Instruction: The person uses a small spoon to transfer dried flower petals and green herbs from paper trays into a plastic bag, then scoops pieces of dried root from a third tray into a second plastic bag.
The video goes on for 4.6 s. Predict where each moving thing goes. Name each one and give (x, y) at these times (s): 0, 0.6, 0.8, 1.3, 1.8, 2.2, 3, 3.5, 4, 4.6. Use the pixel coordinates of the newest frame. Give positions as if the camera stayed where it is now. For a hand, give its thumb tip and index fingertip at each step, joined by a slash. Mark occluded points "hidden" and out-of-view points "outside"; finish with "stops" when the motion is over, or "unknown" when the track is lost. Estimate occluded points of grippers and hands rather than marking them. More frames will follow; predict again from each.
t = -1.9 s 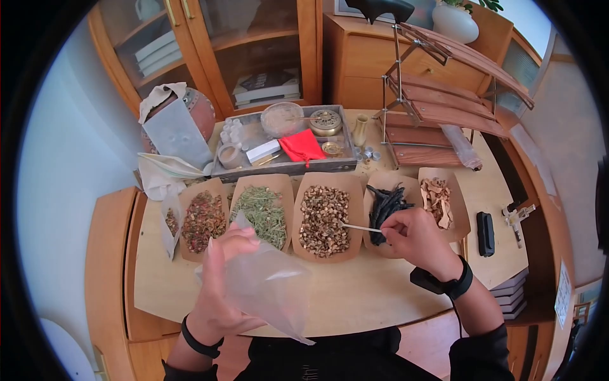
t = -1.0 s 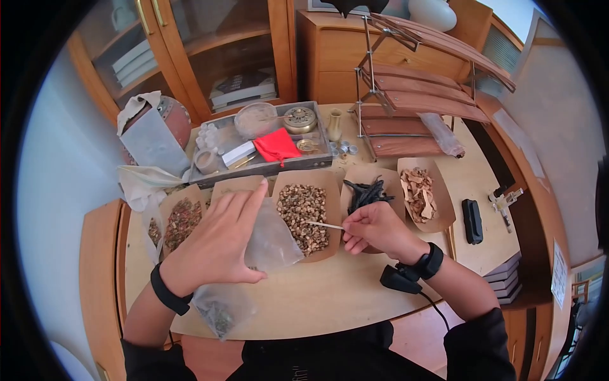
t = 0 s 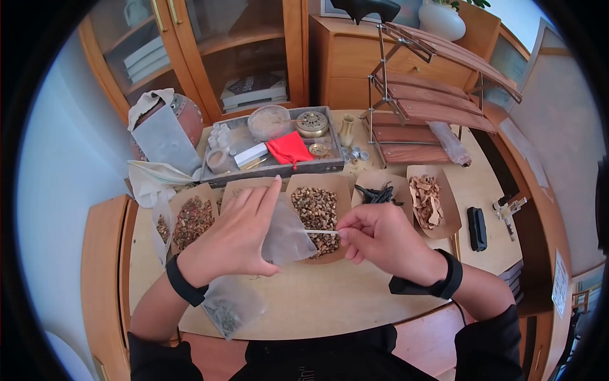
small white long-handled spoon: (319, 231) (343, 212) (334, 220) (334, 208) (334, 188) (333, 212) (332, 204) (350, 222) (330, 229) (324, 217)
translucent plastic bag: (284, 233) (272, 240) (270, 241) (272, 231) (272, 230) (276, 233) (287, 226) (284, 230) (280, 232) (286, 230)
left hand: (274, 267)/(276, 178) (267, 278)/(270, 176) (270, 283)/(263, 172) (265, 265)/(260, 174) (268, 263)/(259, 174) (270, 265)/(261, 178) (278, 261)/(272, 169) (277, 265)/(266, 173) (274, 267)/(264, 178) (278, 266)/(271, 173)
right hand: (345, 232)/(343, 236) (365, 212)/(363, 216) (353, 217)/(351, 222) (361, 208)/(358, 212) (368, 192)/(364, 195) (356, 206)/(353, 210) (362, 200)/(359, 203) (376, 220)/(373, 223) (353, 228)/(351, 231) (359, 214)/(355, 219)

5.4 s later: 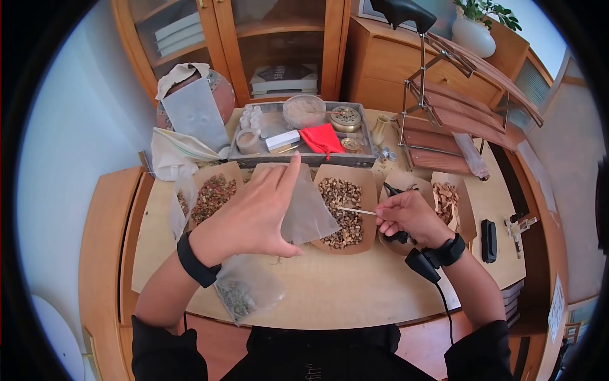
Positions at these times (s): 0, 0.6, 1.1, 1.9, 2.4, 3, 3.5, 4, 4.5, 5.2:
small white long-handled spoon: (357, 211) (357, 200) (394, 213) (362, 218) (362, 205) (390, 194) (373, 206) (369, 210) (360, 211) (368, 210)
translucent plastic bag: (305, 211) (323, 213) (323, 225) (310, 233) (312, 227) (315, 225) (313, 258) (320, 265) (327, 266) (330, 257)
left hand: (295, 248)/(297, 154) (308, 248)/(315, 155) (309, 262)/(313, 167) (299, 268)/(297, 178) (301, 262)/(299, 173) (322, 265)/(288, 158) (328, 299)/(282, 203) (333, 314)/(290, 211) (338, 307)/(297, 213) (348, 293)/(291, 207)
right hand: (378, 211)/(376, 215) (394, 199)/(390, 204) (420, 214)/(417, 216) (383, 219)/(382, 224) (389, 209)/(386, 215) (425, 211)/(420, 211) (400, 208)/(397, 209) (395, 209)/(392, 208) (382, 208)/(379, 213) (406, 201)/(402, 208)

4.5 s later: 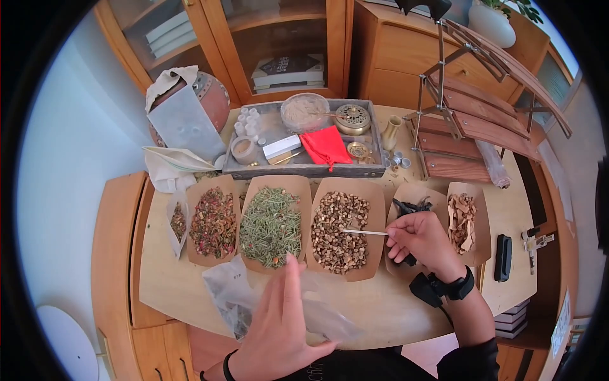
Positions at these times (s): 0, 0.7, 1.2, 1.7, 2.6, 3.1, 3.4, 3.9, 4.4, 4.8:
small white long-handled spoon: (365, 232) (371, 243) (395, 225) (366, 242) (358, 283) (371, 220) (361, 231) (376, 248) (389, 219) (365, 242)
left hand: (332, 341)/(286, 254) (343, 328)/(280, 247) (343, 336)/(281, 256) (341, 336)/(282, 257) (344, 326)/(281, 251) (340, 327)/(277, 253) (341, 327)/(278, 253) stops
right hand: (390, 230)/(386, 235) (415, 236)/(409, 243) (431, 230)/(426, 231) (387, 237)/(384, 243) (407, 274)/(403, 275) (400, 214)/(397, 219) (384, 224)/(382, 229) (410, 235)/(406, 240) (422, 219)/(418, 220) (386, 236)/(383, 239)

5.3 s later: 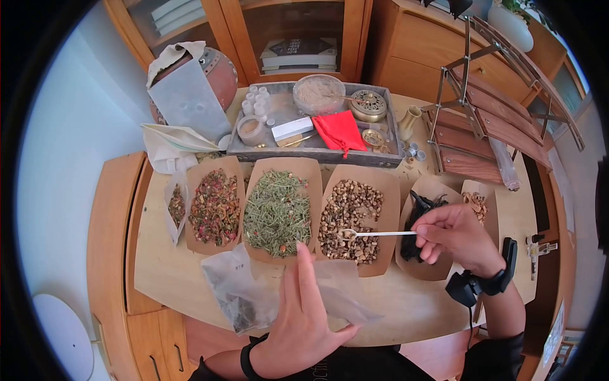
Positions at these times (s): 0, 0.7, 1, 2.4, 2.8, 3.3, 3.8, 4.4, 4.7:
small white long-handled spoon: (383, 233) (405, 225) (377, 239) (390, 217) (371, 236) (385, 237) (382, 277) (384, 240) (376, 240)
right hand: (420, 228)/(415, 232) (442, 225)/(436, 228) (405, 235)/(400, 239) (425, 214)/(420, 216) (397, 229)/(394, 236) (421, 230)/(415, 235) (439, 266)/(431, 267) (411, 234)/(407, 237) (401, 233)/(398, 237)

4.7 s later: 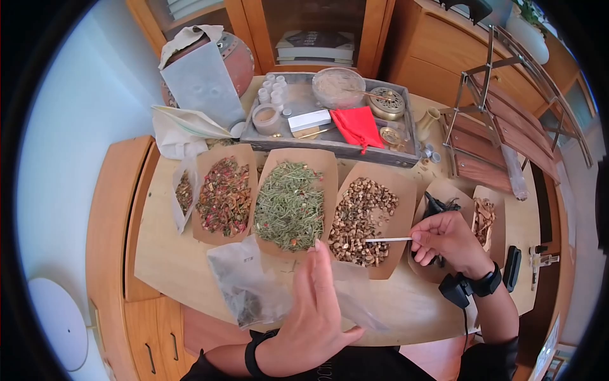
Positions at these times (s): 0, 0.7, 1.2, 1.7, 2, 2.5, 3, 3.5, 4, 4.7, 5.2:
small white long-handled spoon: (389, 239) (401, 278) (418, 217) (387, 238) (399, 235) (392, 285) (415, 205) (390, 239) (395, 230) (427, 217) (391, 241)
translucent plastic bag: (351, 298) (349, 294) (346, 294) (349, 294) (349, 293) (350, 295) (355, 295) (365, 301) (352, 295) stops
left hand: (361, 327)/(318, 245) (359, 325)/(316, 242) (358, 325)/(314, 241) (362, 324)/(317, 241) (360, 324)/(319, 243) (360, 324)/(319, 241) (366, 328)/(322, 244) (373, 331)/(337, 243) (366, 330)/(322, 245) stops
right hand: (414, 234)/(411, 238) (448, 269)/(442, 268) (451, 218)/(445, 220) (411, 233)/(407, 238) (429, 231)/(423, 235) (446, 281)/(440, 278) (448, 207)/(444, 208) (417, 231)/(412, 236) (432, 228)/(425, 231) (464, 221)/(457, 222) (416, 236)/(410, 240)

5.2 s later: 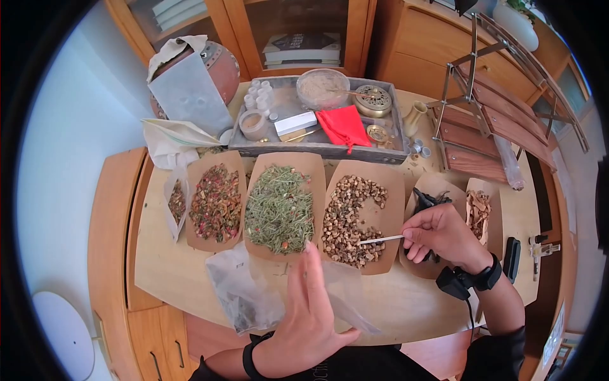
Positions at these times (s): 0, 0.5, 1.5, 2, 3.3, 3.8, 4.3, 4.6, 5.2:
small white long-handled spoon: (382, 239) (403, 245) (387, 243) (389, 240) (379, 234) (380, 231) (391, 277) (412, 234) (362, 267)
translucent plastic bag: (342, 298) (343, 296) (349, 298) (356, 303) (346, 295) (341, 295) (341, 294) (331, 298) (327, 303)
left hand: (359, 327)/(308, 244) (359, 327)/(309, 245) (361, 328)/(313, 244) (365, 331)/(323, 247) (359, 326)/(309, 244) (352, 325)/(302, 243) (353, 324)/(299, 241) (355, 330)/(304, 252) (357, 336)/(297, 262)
right hand: (407, 233)/(402, 237) (444, 234)/(438, 238) (413, 237)/(408, 241) (416, 236)/(411, 239) (408, 230)/(404, 233) (415, 227)/(409, 230) (445, 268)/(437, 268) (448, 244)/(444, 242) (396, 298)/(396, 287)

